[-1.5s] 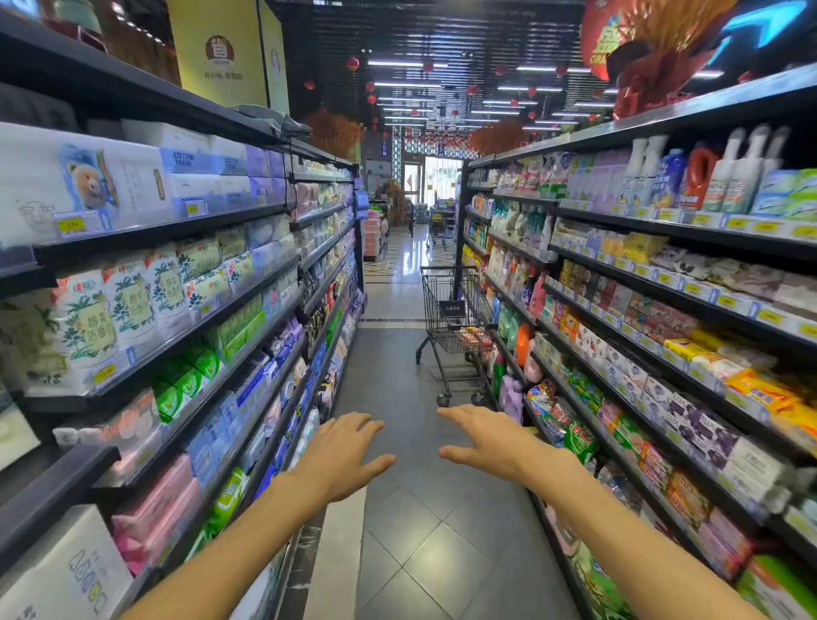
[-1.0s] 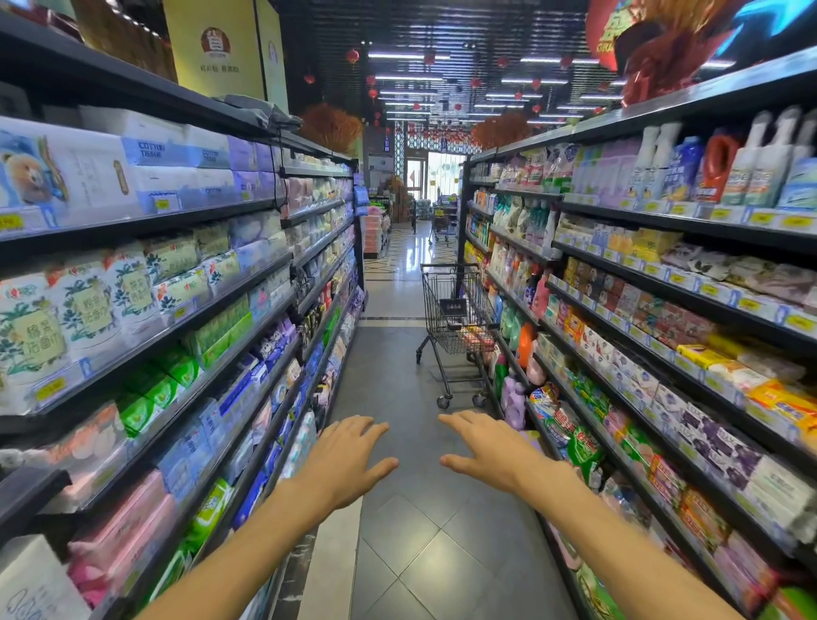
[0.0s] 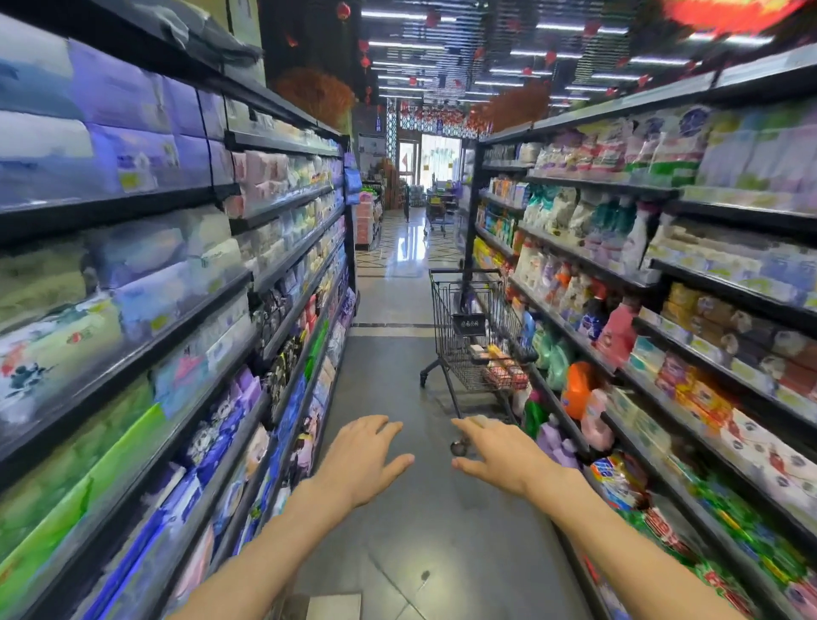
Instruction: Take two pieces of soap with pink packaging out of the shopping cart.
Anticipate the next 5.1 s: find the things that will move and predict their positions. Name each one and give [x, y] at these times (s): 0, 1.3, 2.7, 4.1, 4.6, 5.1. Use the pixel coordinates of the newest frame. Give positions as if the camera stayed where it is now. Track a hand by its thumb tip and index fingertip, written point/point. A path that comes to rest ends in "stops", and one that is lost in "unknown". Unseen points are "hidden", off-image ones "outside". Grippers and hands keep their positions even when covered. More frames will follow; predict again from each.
pink goat soap box: [497, 372] [497, 372] [497, 372] [485, 356] stops
left hand: [413, 455]/[398, 421] [418, 266]/[419, 260] [494, 318]/[502, 320] [482, 349]/[488, 350] [479, 347]/[486, 346] [476, 347]/[482, 348]
right hand: [452, 459]/[454, 414] [431, 268]/[437, 259] [506, 321]/[517, 327] [502, 369]/[505, 376] [498, 371]/[503, 372] [497, 372]/[498, 377]

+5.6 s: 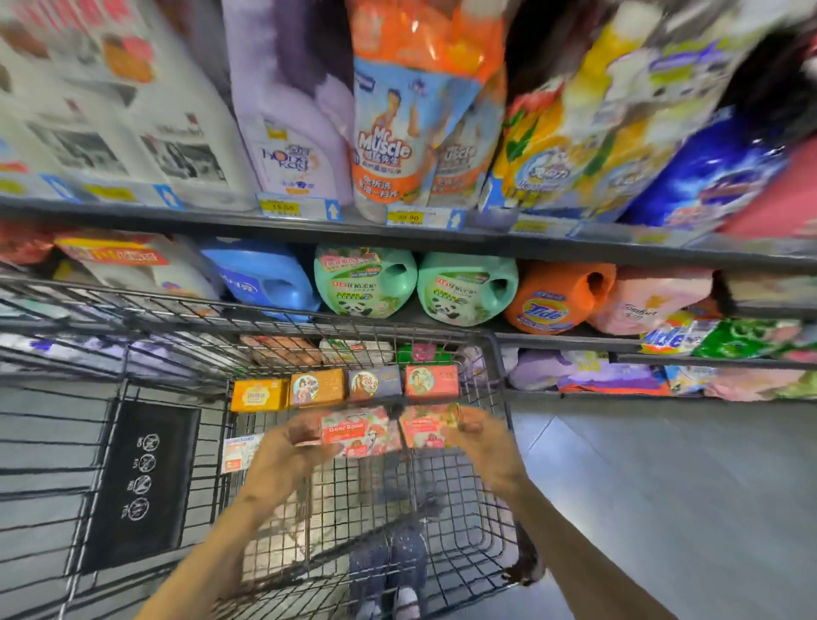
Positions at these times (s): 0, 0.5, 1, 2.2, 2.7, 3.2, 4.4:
pink goat soap box: [355, 432] [682, 315] outside outside outside outside outside
pink soap box with yellowish edge: [429, 427] outside hidden hidden outside outside outside
left hand: [341, 455]/[335, 426] [642, 344]/[633, 282] outside outside outside outside outside
right hand: [440, 431]/[441, 423] outside unknown

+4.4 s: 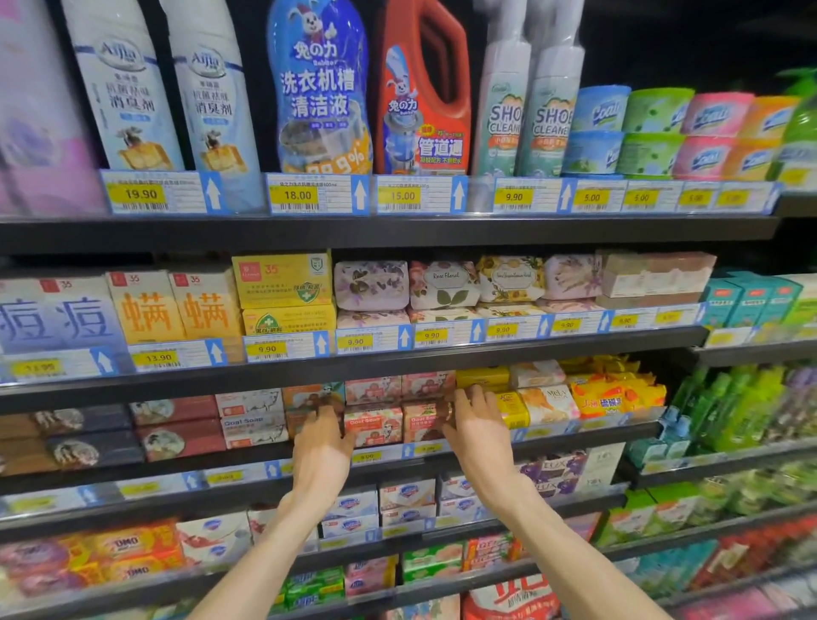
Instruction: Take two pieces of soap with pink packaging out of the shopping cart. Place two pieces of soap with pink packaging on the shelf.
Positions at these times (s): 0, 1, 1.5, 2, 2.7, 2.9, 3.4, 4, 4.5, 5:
left hand: [355, 426]/[339, 416] [329, 465]/[309, 448] outside unknown
right hand: [448, 434]/[457, 409] [385, 447]/[390, 427] outside unknown

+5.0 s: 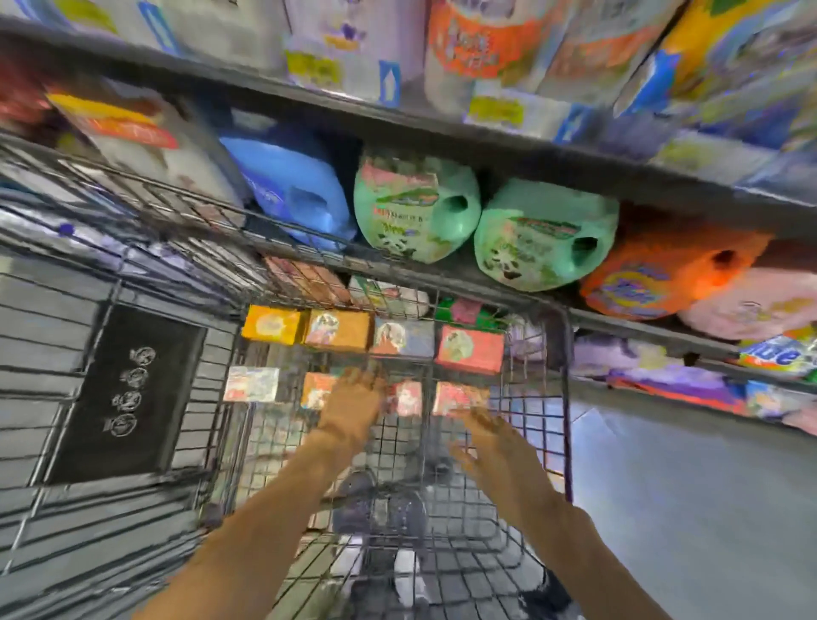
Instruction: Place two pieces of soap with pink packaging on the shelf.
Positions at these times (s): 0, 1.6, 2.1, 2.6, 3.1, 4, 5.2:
pink goat soap box: [403, 398] [373, 398] [487, 342] hidden hidden hidden hidden
pink soap box with yellowish edge: [460, 399] [447, 408] [669, 420] hidden hidden hidden hidden
left hand: [371, 413]/[379, 375] [345, 403]/[350, 386] [449, 372]/[446, 298] unknown
right hand: [436, 450]/[444, 413] [460, 416]/[458, 402] [703, 470]/[728, 415] unknown

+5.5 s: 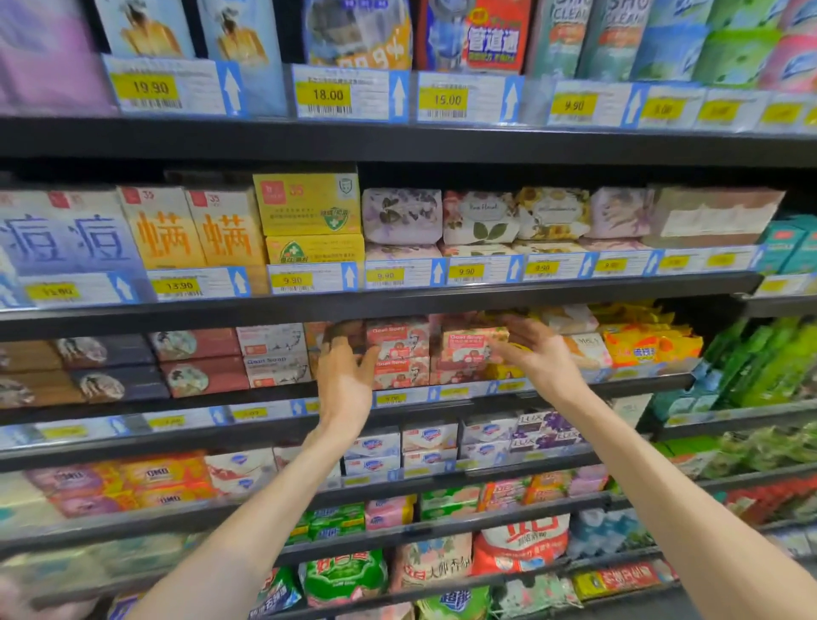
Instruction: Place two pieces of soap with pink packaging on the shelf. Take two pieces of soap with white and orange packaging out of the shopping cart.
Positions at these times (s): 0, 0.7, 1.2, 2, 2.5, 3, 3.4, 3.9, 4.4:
pink soap box with yellowish edge: [474, 346] [461, 334] [463, 334] [463, 334] hidden hidden hidden hidden hidden
left hand: [376, 344]/[361, 356] [379, 347]/[362, 352] [379, 356]/[353, 346] outside unknown
right hand: [490, 342]/[499, 319] [477, 329]/[493, 332] [484, 335]/[502, 331] outside/[230, 572] unknown

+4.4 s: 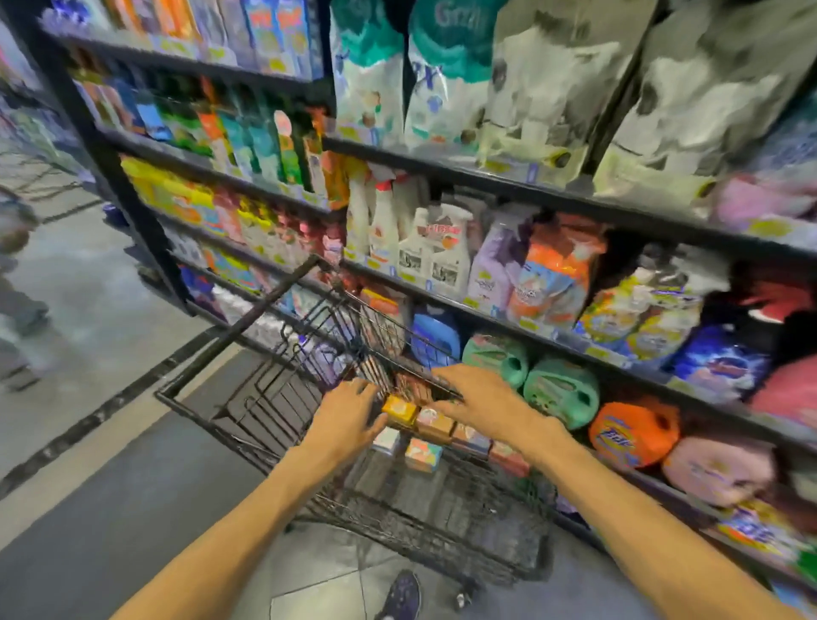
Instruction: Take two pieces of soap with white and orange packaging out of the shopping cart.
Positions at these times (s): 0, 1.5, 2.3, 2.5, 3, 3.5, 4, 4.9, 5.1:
white goat soap box: [386, 440] [386, 440] [382, 439] [384, 433] [439, 388] [629, 407] outside hidden hidden
orange and teal soap box: [423, 454] [423, 454] [421, 449] [425, 445] [492, 422] [720, 502] outside hidden hidden
left hand: [390, 412]/[379, 384] [374, 438]/[382, 419] [369, 443]/[376, 426] [378, 434]/[381, 418] [422, 393]/[431, 372] [595, 397]/[618, 371] outside unknown
right hand: [433, 404]/[433, 367] [424, 456]/[432, 450] [422, 448]/[429, 449] [433, 455]/[438, 447] [498, 445]/[505, 428] [727, 543]/[763, 526] outside unknown

